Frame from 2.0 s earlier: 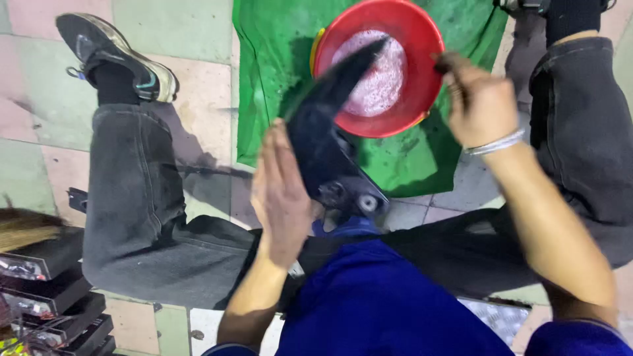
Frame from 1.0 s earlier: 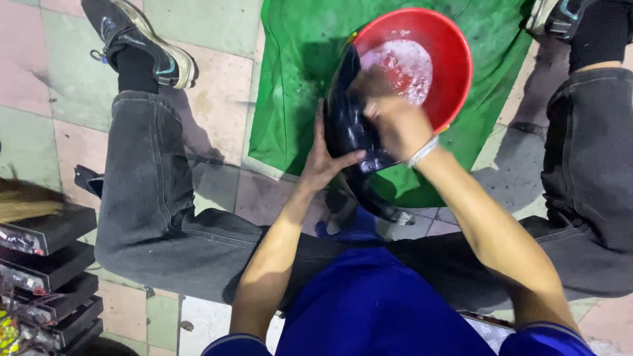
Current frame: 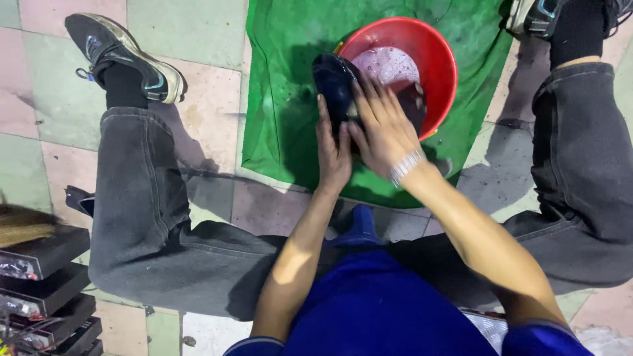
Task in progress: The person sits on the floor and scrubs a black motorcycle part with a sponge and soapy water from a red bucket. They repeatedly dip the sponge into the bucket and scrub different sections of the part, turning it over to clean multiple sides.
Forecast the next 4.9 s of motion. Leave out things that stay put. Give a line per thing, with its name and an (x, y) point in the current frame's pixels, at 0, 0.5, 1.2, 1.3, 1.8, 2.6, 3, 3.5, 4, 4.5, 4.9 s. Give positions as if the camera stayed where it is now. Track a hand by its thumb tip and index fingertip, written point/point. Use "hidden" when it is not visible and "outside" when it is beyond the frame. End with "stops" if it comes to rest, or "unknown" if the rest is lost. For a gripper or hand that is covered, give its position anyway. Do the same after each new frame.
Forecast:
black motorcycle fender: (351, 104) (378, 118) (382, 135) (390, 142) (450, 147) (454, 152) (441, 137) (464, 137) (479, 147) stops
thin grey scrubbing pad: (358, 104) (344, 75) (296, 54) (306, 56) (364, 65) (362, 69) (388, 91) (398, 94) (420, 90) (483, 148) (447, 105)
left hand: (345, 125)/(321, 99) (353, 125)/(319, 94) (310, 57)/(293, 47) (321, 60)/(301, 42) (352, 93)/(366, 60) (363, 86)/(360, 63) (390, 95)/(390, 84) (396, 105)/(398, 91) (420, 121)/(432, 96) (467, 170)/(484, 131) (447, 133)/(456, 101)
right hand: (350, 127)/(358, 81) (394, 147)/(438, 89) (410, 182)/(430, 156) (426, 190)/(446, 163) (497, 167)/(505, 163) (489, 161)/(477, 149) (467, 204)/(478, 110) (497, 217)/(534, 121) (500, 218)/(540, 145) (505, 220)/(552, 146) (503, 221)/(548, 147)

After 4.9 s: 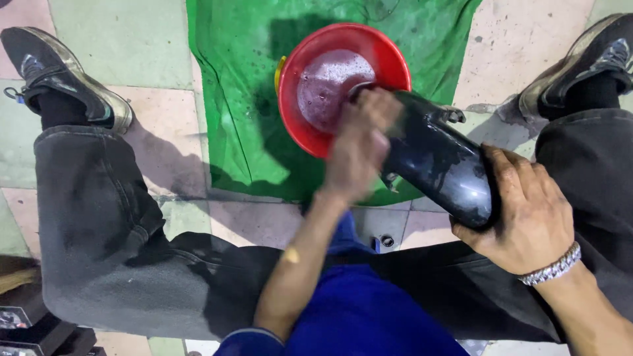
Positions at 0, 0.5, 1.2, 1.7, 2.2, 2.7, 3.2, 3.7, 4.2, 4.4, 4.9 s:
black motorcycle fender: (427, 150) (428, 151) (430, 146) (420, 148) (421, 141) (431, 135) (425, 127) (417, 130) (426, 130) (429, 130) (427, 120)
thin grey scrubbing pad: (386, 111) (405, 123) (409, 135) (356, 115) (417, 157) (379, 108) (380, 127) (351, 78) (362, 80) (394, 113) (354, 86)
left hand: (390, 140)/(397, 104) (411, 148)/(417, 111) (409, 176)/(411, 129) (377, 155)/(377, 119) (413, 191)/(410, 149) (389, 157)/(381, 118) (375, 156)/(372, 116) (353, 101)/(360, 67) (361, 101)/(363, 69) (389, 160)/(396, 117) (365, 130)/(368, 93)
right hand: (460, 225)/(490, 145) (455, 227)/(487, 147) (455, 223)/(485, 140) (451, 219)/(481, 141) (445, 219)/(487, 136) (423, 205)/(480, 136) (425, 203)/(481, 127) (419, 209)/(482, 123) (435, 205)/(487, 121) (442, 210)/(488, 129) (447, 199)/(492, 119)

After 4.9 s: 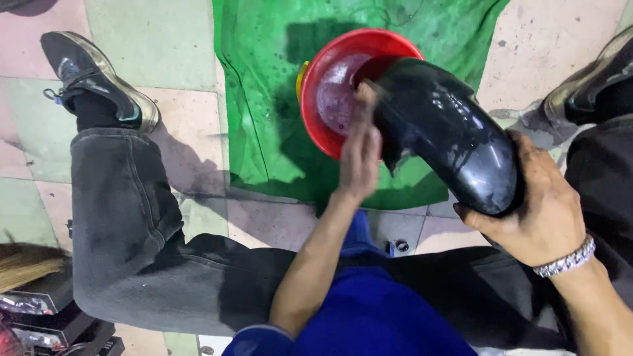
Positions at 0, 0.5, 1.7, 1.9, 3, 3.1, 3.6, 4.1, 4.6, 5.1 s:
black motorcycle fender: (447, 131) (445, 130) (471, 135) (474, 119) (488, 119) (491, 109) outside (483, 156) (453, 158) (452, 137)
thin grey scrubbing pad: (374, 95) (436, 125) (401, 66) (418, 77) (405, 45) (457, 126) (619, 103) (431, 104) (426, 162) (444, 146)
left hand: (384, 139)/(388, 102) (416, 163)/(424, 118) (409, 112)/(402, 52) (436, 143)/(445, 80) (403, 82)/(407, 30) (440, 159)/(453, 107) (584, 147)/outside (404, 136)/(420, 70) (421, 199)/(437, 144) (421, 164)/(436, 114)
right hand: (464, 211)/(515, 133) (463, 209)/(518, 129) (500, 224)/(550, 152) (501, 221)/(560, 147) (505, 216)/(590, 153) (497, 217)/(580, 145) (608, 203)/outside (481, 254)/(575, 185) (473, 254)/(535, 187) (462, 237)/(527, 156)

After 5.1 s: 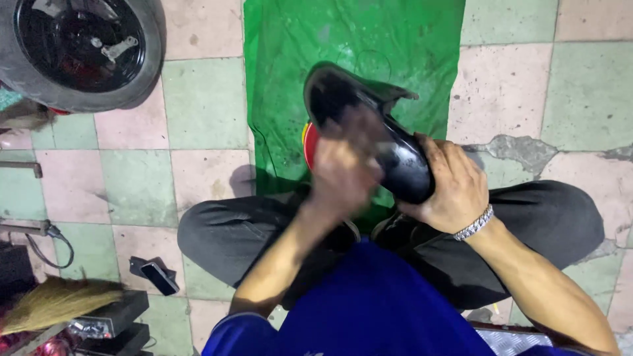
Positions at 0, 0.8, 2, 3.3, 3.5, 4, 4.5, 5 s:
black motorcycle fender: (376, 131) (379, 123) (388, 120) (382, 111) (383, 117) (385, 125) (386, 125) (389, 118)
thin grey scrubbing pad: (371, 136) (342, 110) (363, 104) (385, 139) (385, 132) (366, 127) (381, 133) (390, 144)
left hand: (360, 150)/(361, 116) (365, 160)/(370, 130) (364, 139)/(370, 104) (391, 179)/(400, 152) (386, 180)/(394, 151) (378, 176)/(383, 143) (380, 164)/(385, 131) (383, 156)/(381, 121)
right hand: (402, 202)/(417, 134) (405, 196)/(431, 123) (394, 194)/(416, 139) (400, 192)/(410, 143) (399, 194)/(411, 145) (397, 196)/(411, 145) (397, 190)/(413, 140) (394, 191)/(413, 143)

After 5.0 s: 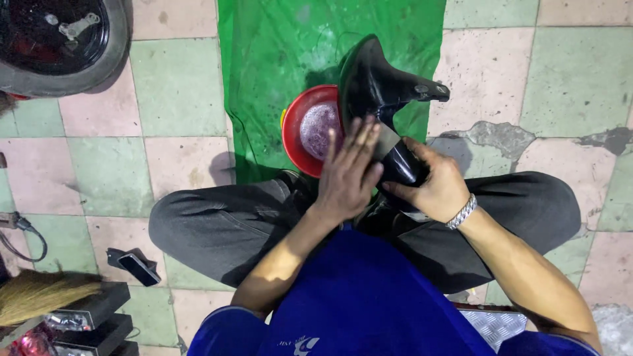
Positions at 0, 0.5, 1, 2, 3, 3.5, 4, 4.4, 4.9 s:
black motorcycle fender: (381, 114) (380, 125) (395, 127) (388, 117) (379, 125) (386, 106) (393, 128) (402, 126) (387, 132)
thin grey scrubbing pad: (382, 140) (342, 104) (366, 146) (368, 119) (345, 99) (379, 131) (378, 153) (338, 131) (354, 132)
left hand: (375, 152)/(372, 117) (351, 133)/(347, 99) (380, 167)/(367, 121) (371, 142)/(371, 105) (352, 132)/(351, 97) (380, 148)/(372, 110) (367, 179)/(369, 147) (333, 141)/(335, 129) (335, 134)/(334, 130)
right hand: (387, 188)/(405, 138) (390, 180)/(409, 134) (425, 141)/(417, 127) (397, 159)/(411, 132) (390, 170)/(402, 140) (389, 172)/(407, 133) (402, 160)/(408, 139) (415, 146)/(420, 127) (403, 153)/(408, 134)

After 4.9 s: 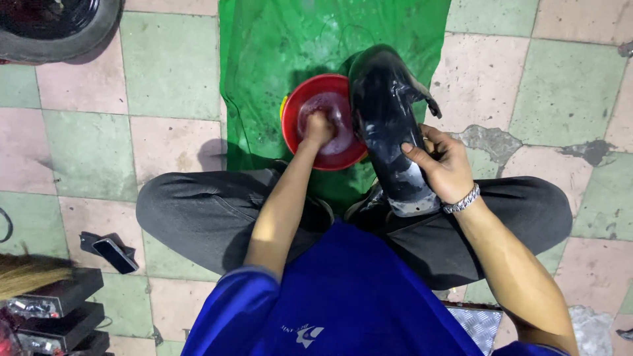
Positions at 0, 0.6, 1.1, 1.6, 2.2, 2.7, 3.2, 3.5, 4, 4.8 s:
black motorcycle fender: (391, 127) (388, 121) (384, 115) (397, 113) (392, 117) (388, 103) (377, 110) (382, 120) (388, 119) (393, 121)
thin grey scrubbing pad: (356, 125) (388, 128) (362, 90) (389, 136) (368, 87) (380, 118) (357, 61) (354, 131) (366, 138) (337, 103)
left hand: (330, 127)/(329, 123) (379, 146)/(387, 114) (374, 128)/(372, 96) (382, 163)/(379, 126) (372, 130)/(367, 91) (377, 132)/(373, 96) (356, 89)/(351, 55) (361, 150)/(352, 116) (353, 160)/(357, 138) (340, 123)/(341, 110)
right hand: (405, 149)/(410, 131) (421, 132)/(412, 128) (397, 145)/(404, 130) (419, 136)/(419, 128) (417, 139)/(415, 129) (393, 154)/(407, 133) (381, 174)/(401, 141) (391, 166)/(406, 140) (404, 156)/(415, 134) (403, 143)/(408, 128)

